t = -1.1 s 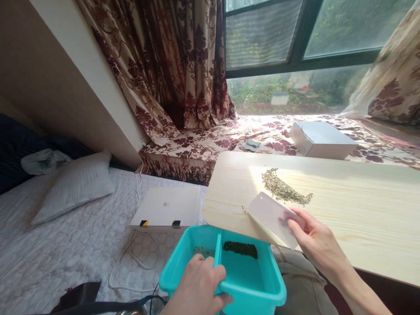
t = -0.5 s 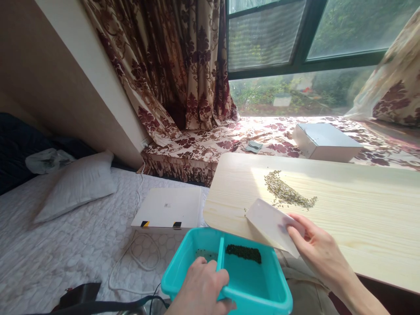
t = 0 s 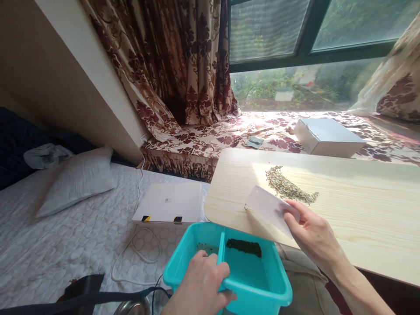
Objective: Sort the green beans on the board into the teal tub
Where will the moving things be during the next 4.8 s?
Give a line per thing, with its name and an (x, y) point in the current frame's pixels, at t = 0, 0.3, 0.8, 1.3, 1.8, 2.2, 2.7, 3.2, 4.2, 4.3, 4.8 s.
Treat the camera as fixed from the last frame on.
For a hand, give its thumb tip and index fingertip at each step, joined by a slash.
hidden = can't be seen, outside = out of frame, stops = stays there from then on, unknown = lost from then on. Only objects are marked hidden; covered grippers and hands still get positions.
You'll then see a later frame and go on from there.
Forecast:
teal two-compartment tub: (228, 267) (227, 267) (226, 266) (225, 265) (224, 266) (225, 266) (224, 267) (216, 265) (256, 274) (256, 273) (244, 273)
white plastic scraper: (270, 210) (266, 209) (271, 210) (262, 208) (267, 215) (270, 216) (263, 210) (257, 239) (258, 232) (276, 225) (301, 212)
left hand: (231, 298)/(221, 284) (231, 297)/(221, 283) (231, 295)/(220, 284) (228, 295)/(219, 283) (229, 295)/(219, 283) (229, 295)/(219, 282) (228, 295)/(218, 283) (223, 293)/(213, 282) outside/(254, 296) outside/(249, 296) outside/(236, 290)
right hand: (285, 210)/(277, 202) (282, 210)/(274, 200) (285, 213)/(277, 204) (275, 210)/(267, 203) (283, 216)/(274, 208) (284, 218)/(276, 210) (277, 213)/(271, 205) (276, 236)/(268, 232) (277, 236)/(265, 228) (295, 234)/(283, 222) (322, 222)/(310, 211)

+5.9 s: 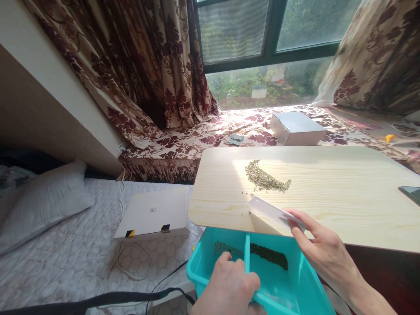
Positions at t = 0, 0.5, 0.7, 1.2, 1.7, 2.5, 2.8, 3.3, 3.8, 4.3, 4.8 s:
white plastic scraper: (272, 215) (263, 227) (253, 234) (276, 201) (271, 203) (270, 208) (269, 210) (267, 203) (263, 207) (243, 229) (268, 198)
left hand: outside/(248, 294) outside/(249, 294) outside/(247, 293) (252, 295)/(247, 292) (254, 306)/(242, 292) (259, 310)/(242, 290) (259, 311)/(243, 291) stops
right hand: (292, 221)/(282, 211) (281, 233)/(271, 222) (274, 238)/(264, 228) (292, 206)/(283, 197) (287, 206)/(278, 197) (287, 211)/(279, 201) (286, 212)/(278, 202) (283, 207)/(275, 198) (276, 210)/(269, 201) (261, 226)/(252, 220) (280, 200)/(274, 193)

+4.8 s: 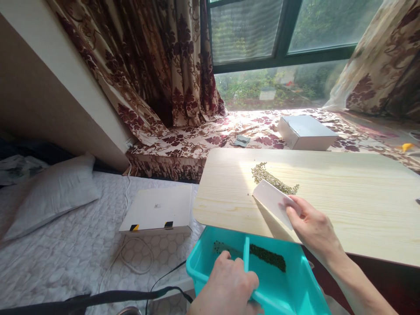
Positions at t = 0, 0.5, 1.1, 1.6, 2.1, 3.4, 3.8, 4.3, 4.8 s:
teal two-compartment tub: (252, 271) (250, 270) (243, 271) (228, 267) (232, 263) hidden (263, 263) (265, 264) (276, 272)
white plastic scraper: (275, 202) (255, 203) (251, 233) (277, 198) (254, 228) (311, 200) (304, 209) (309, 173) (327, 211)
left hand: outside/(245, 292) outside/(246, 290) (250, 313)/(237, 289) (229, 301)/(220, 285) (237, 291)/(227, 276) unknown
right hand: (288, 205)/(282, 197) (268, 205)/(261, 196) (270, 231)/(260, 226) (291, 203)/(284, 196) (274, 229)/(263, 225) (331, 211)/(320, 202) (328, 221)/(315, 209) (325, 176)/(319, 172) (352, 220)/(341, 214)

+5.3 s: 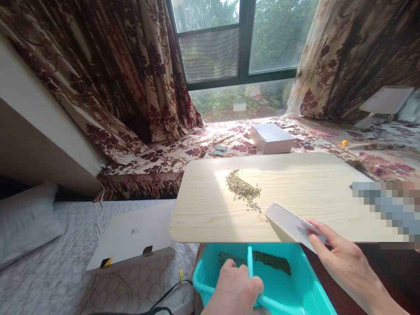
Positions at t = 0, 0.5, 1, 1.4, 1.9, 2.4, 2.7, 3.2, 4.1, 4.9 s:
teal two-compartment tub: (257, 280) (240, 281) (237, 281) (233, 282) (227, 280) (215, 281) (212, 283) (221, 282) (219, 283) (238, 286)
white plastic scraper: (291, 226) (267, 211) (275, 225) (264, 216) (255, 212) (257, 222) (239, 219) (267, 210) (254, 218) (287, 214)
left hand: outside/(253, 298) outside/(234, 301) outside/(231, 298) outside/(229, 299) (232, 314)/(221, 297) (219, 312)/(210, 298) outside/(207, 301) (226, 314)/(215, 299) (226, 313)/(214, 298) outside/(231, 306)
right hand: (308, 234)/(300, 223) (282, 215)/(273, 207) (291, 228)/(283, 219) (280, 220)/(272, 211) (270, 216)/(261, 208) (273, 228)/(263, 218) (254, 222)/(245, 216) (282, 215)/(274, 207) (270, 221)/(261, 212) (300, 217)/(296, 210)

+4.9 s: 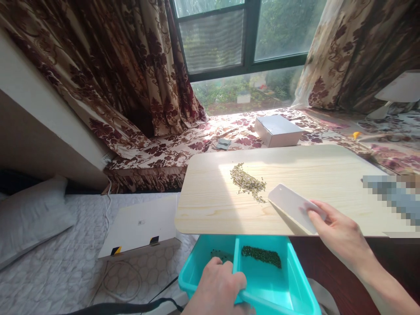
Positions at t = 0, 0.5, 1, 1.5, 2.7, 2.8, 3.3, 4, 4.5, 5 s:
teal two-compartment tub: (243, 276) (250, 271) (251, 273) (252, 275) (223, 277) (222, 277) (215, 276) (228, 277) stops
white plastic scraper: (295, 207) (285, 206) (287, 213) (289, 223) (264, 216) (259, 217) (271, 212) (278, 215) (279, 218) (276, 219)
left hand: outside/(237, 294) (260, 314)/(242, 294) outside/(242, 293) outside/(246, 294) (227, 312)/(215, 295) (224, 313)/(213, 295) (219, 311)/(208, 295) (231, 310)/(220, 295) stops
right hand: (309, 211)/(304, 204) (298, 209)/(293, 203) (298, 213)/(294, 207) (301, 221)/(297, 216) (275, 214)/(271, 207) (269, 215)/(265, 209) (282, 217)/(277, 208) (288, 213)/(285, 207) (289, 215)/(287, 209) (285, 217)/(282, 210)

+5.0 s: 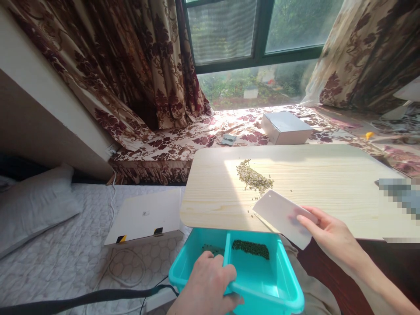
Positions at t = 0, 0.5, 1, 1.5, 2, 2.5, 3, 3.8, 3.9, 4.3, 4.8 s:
teal two-compartment tub: (235, 271) (230, 267) (226, 267) (252, 269) (264, 268) (253, 262) (235, 259) (227, 260) (227, 262) (225, 268) (208, 269)
white plastic scraper: (284, 218) (273, 215) (280, 219) (289, 211) (260, 226) (323, 198) (288, 201) (268, 200) (279, 205) (279, 229) (263, 213)
left hand: (239, 302)/(227, 287) (234, 300)/(223, 286) (230, 296)/(219, 282) outside/(243, 292) (260, 291)/(259, 289) (245, 280)/(243, 281) (232, 280)/(230, 281) (232, 293)/(220, 281) (231, 302)/(218, 283) (229, 299)/(219, 285) (212, 298)/(203, 288)
right hand: (294, 215)/(291, 209) (281, 212)/(279, 205) (293, 217)/(288, 212) (303, 210)/(298, 205) (272, 220)/(264, 215) (340, 199)/(337, 196) (300, 200)/(296, 196) (279, 199)/(275, 194) (291, 207)/(288, 200) (293, 235)/(287, 224) (275, 218)/(269, 207)

